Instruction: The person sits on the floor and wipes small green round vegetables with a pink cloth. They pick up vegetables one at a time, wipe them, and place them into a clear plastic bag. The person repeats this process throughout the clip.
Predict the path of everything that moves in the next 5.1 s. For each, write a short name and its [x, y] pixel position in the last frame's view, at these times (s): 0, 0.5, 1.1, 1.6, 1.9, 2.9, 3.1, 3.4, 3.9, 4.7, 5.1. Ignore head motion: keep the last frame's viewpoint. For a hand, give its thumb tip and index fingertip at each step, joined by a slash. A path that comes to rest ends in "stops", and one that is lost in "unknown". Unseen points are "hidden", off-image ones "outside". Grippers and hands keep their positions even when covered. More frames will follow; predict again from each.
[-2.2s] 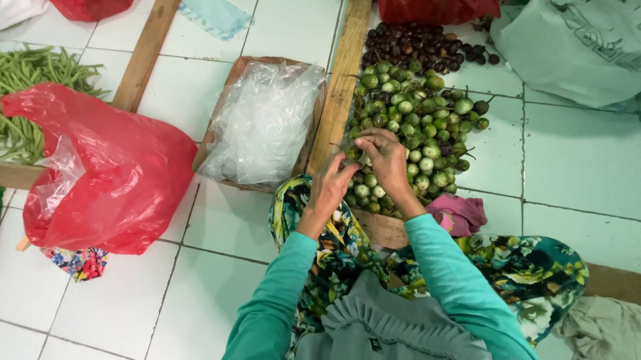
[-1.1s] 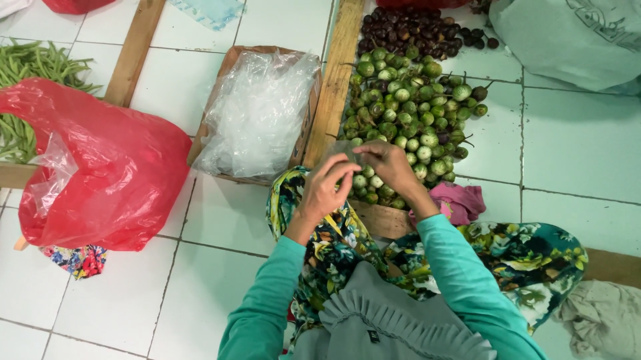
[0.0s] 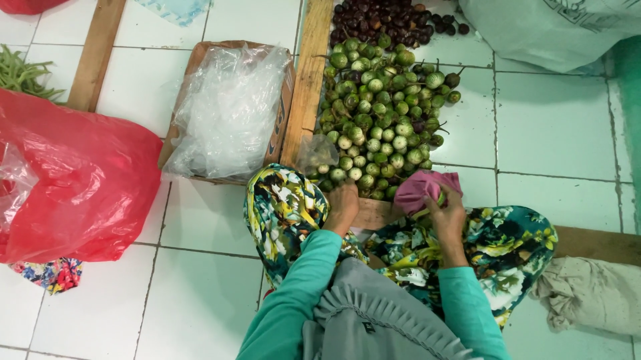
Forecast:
small green round eggplant: [346, 190] [373, 203] [381, 199] [388, 196] [387, 196] [382, 198] [381, 199] hidden hidden hidden [394, 198]
left hand: [354, 194]/[350, 190] [386, 213]/[386, 192] [386, 206]/[386, 199] [391, 200]/[392, 194] [390, 200]/[392, 196] [392, 206]/[382, 179] [390, 208]/[380, 178] [392, 203]/[384, 176] [389, 209]/[385, 179] [389, 210]/[389, 188] [395, 208]/[391, 188]
right hand: [426, 197]/[441, 183] [385, 201]/[378, 194] [380, 200]/[377, 187] [404, 193]/[403, 179] [394, 192]/[393, 182] [380, 196]/[376, 184] [392, 192]/[388, 192] [381, 200]/[377, 186] [400, 192]/[393, 184] [396, 195]/[395, 192] [411, 190]/[411, 190]

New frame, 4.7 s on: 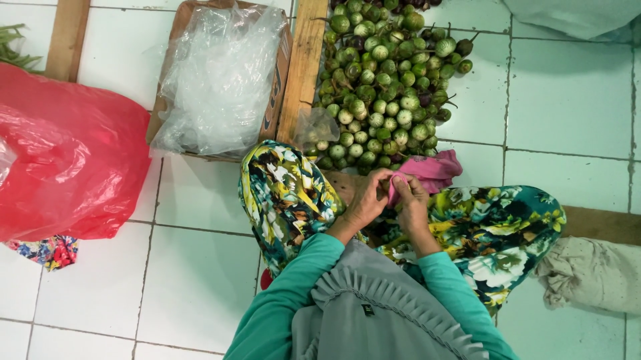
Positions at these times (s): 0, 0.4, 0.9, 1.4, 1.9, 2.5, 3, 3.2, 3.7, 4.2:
small green round eggplant: hidden [397, 181] [395, 179] [394, 177] [392, 176] [390, 180] [389, 181] [390, 181] [392, 180] [383, 180]
left hand: [391, 193]/[392, 169] [398, 191]/[394, 169] [392, 188]/[385, 160] [392, 190]/[387, 163] [394, 184]/[391, 167] [383, 173]/[390, 178] [383, 171]/[389, 181] [380, 176]/[387, 186] [383, 177]/[390, 185] [379, 171]/[385, 180]
right hand: [399, 176]/[398, 173] [414, 171]/[414, 170] [389, 182]/[390, 175] [389, 179]/[389, 173] [425, 167]/[424, 167] [409, 170]/[399, 175] [415, 170]/[408, 175] [382, 179]/[383, 164] [381, 185]/[379, 173] [399, 173]/[394, 162]

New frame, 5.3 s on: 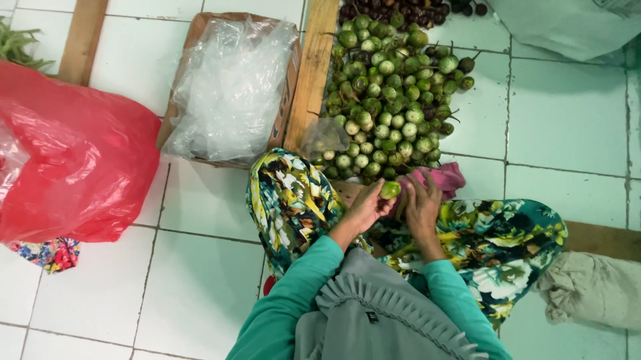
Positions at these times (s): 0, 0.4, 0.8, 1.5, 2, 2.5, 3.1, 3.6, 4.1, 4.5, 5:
small clear plastic bag: [325, 138] [325, 138] [318, 138] [324, 143] [356, 163] [401, 178] [403, 181] [409, 188] [409, 190] [411, 193] [406, 189]
small green round eggplant: [391, 189] [373, 167] [334, 134] hidden hidden hidden hidden hidden hidden hidden hidden
left hand: [383, 178]/[392, 189] [354, 164]/[354, 161] [315, 143]/[320, 138] [312, 131]/[311, 136] [356, 185]/[337, 135] [405, 199]/[408, 184] [408, 196]/[397, 194] [401, 199]/[393, 214] [400, 197]/[395, 210] [408, 205]/[403, 201] [405, 201]/[391, 215]
right hand: [410, 184]/[409, 175] [364, 173]/[370, 152] [328, 141]/[327, 123] [336, 143]/[330, 137] [351, 153]/[357, 152] [391, 165]/[395, 163] [397, 198]/[419, 163] [417, 181]/[430, 164] [423, 176]/[430, 166] [421, 167]/[425, 166] [424, 179]/[425, 176]

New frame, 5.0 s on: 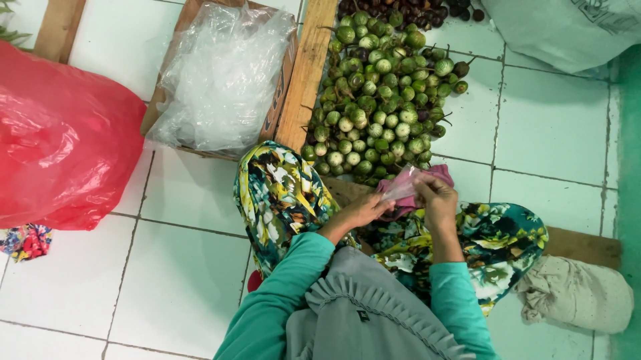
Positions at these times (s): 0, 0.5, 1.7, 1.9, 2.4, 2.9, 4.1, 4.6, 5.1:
small clear plastic bag: [397, 190] [393, 199] [379, 199] [384, 198] [389, 194] [391, 193] [387, 196] [389, 197] [411, 191]
left hand: [395, 202]/[381, 215] [389, 211]/[381, 220] [392, 191]/[393, 179] [392, 189]/[398, 179] [413, 188]/[403, 183] [408, 190]/[404, 184] [397, 187]/[398, 184] [398, 185]/[399, 180] [434, 187]/[432, 184]
right hand: [415, 181]/[416, 178] [390, 217]/[370, 192] [394, 186]/[389, 189] [400, 186]/[395, 183] [409, 187]/[410, 181] [410, 185]/[410, 180] [397, 187]/[400, 184] [401, 187]/[402, 181] [434, 184]/[433, 179]

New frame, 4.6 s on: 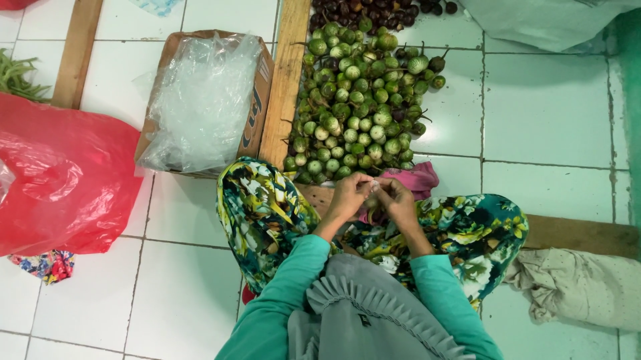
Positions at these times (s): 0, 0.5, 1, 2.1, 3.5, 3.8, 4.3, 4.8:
small clear plastic bag: [373, 199] [389, 190] [480, 154] [505, 185] stops
pink cloth: [411, 183] [411, 183] [411, 183] [397, 200] [396, 189] stops
cardboard box of plastic bags: [206, 103] [206, 103] [206, 103] [206, 103] [206, 103] [195, 152] [198, 160] [202, 172]
left hand: [371, 186]/[372, 181] [398, 185]/[398, 182] [520, 159]/[517, 158] [411, 188]/[411, 178] [238, 197]/[242, 190] [235, 223]/[230, 217] [233, 230]/[229, 226] [232, 244]/[230, 242]
right hand: [372, 188]/[373, 181] [401, 182]/[400, 177] [509, 159]/[506, 153] [409, 175]/[404, 167] [207, 154]/[228, 151] [216, 155]/[222, 150] [233, 132]/[234, 126] [223, 139]/[217, 133]

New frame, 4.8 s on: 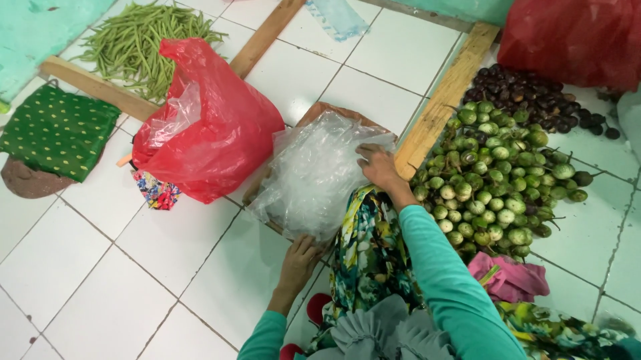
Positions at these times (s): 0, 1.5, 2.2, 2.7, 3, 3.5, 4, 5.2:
pink cloth: [508, 278] [508, 278] [508, 278] [509, 275] [506, 274] [521, 274] stops
long flat clear plastic bag: hidden [492, 208] [516, 180] [522, 185] stops
small green round eggplant: hidden hidden hidden hidden hidden [440, 202] [480, 265] [483, 266]
left hand: [322, 254]/[321, 250] [417, 196]/[419, 185] [410, 208]/[406, 217] [407, 200]/[399, 195] [407, 200]/[401, 195] [439, 207]/[437, 192] [484, 281]/[484, 256] [489, 265]/[489, 259]
right hand: [359, 159]/[354, 152] [565, 240]/[556, 229] [515, 246]/[520, 233] [466, 265]/[487, 254] [469, 272]/[476, 264] [508, 264]/[518, 252] [501, 261]/[497, 261] [493, 261]/[489, 255]

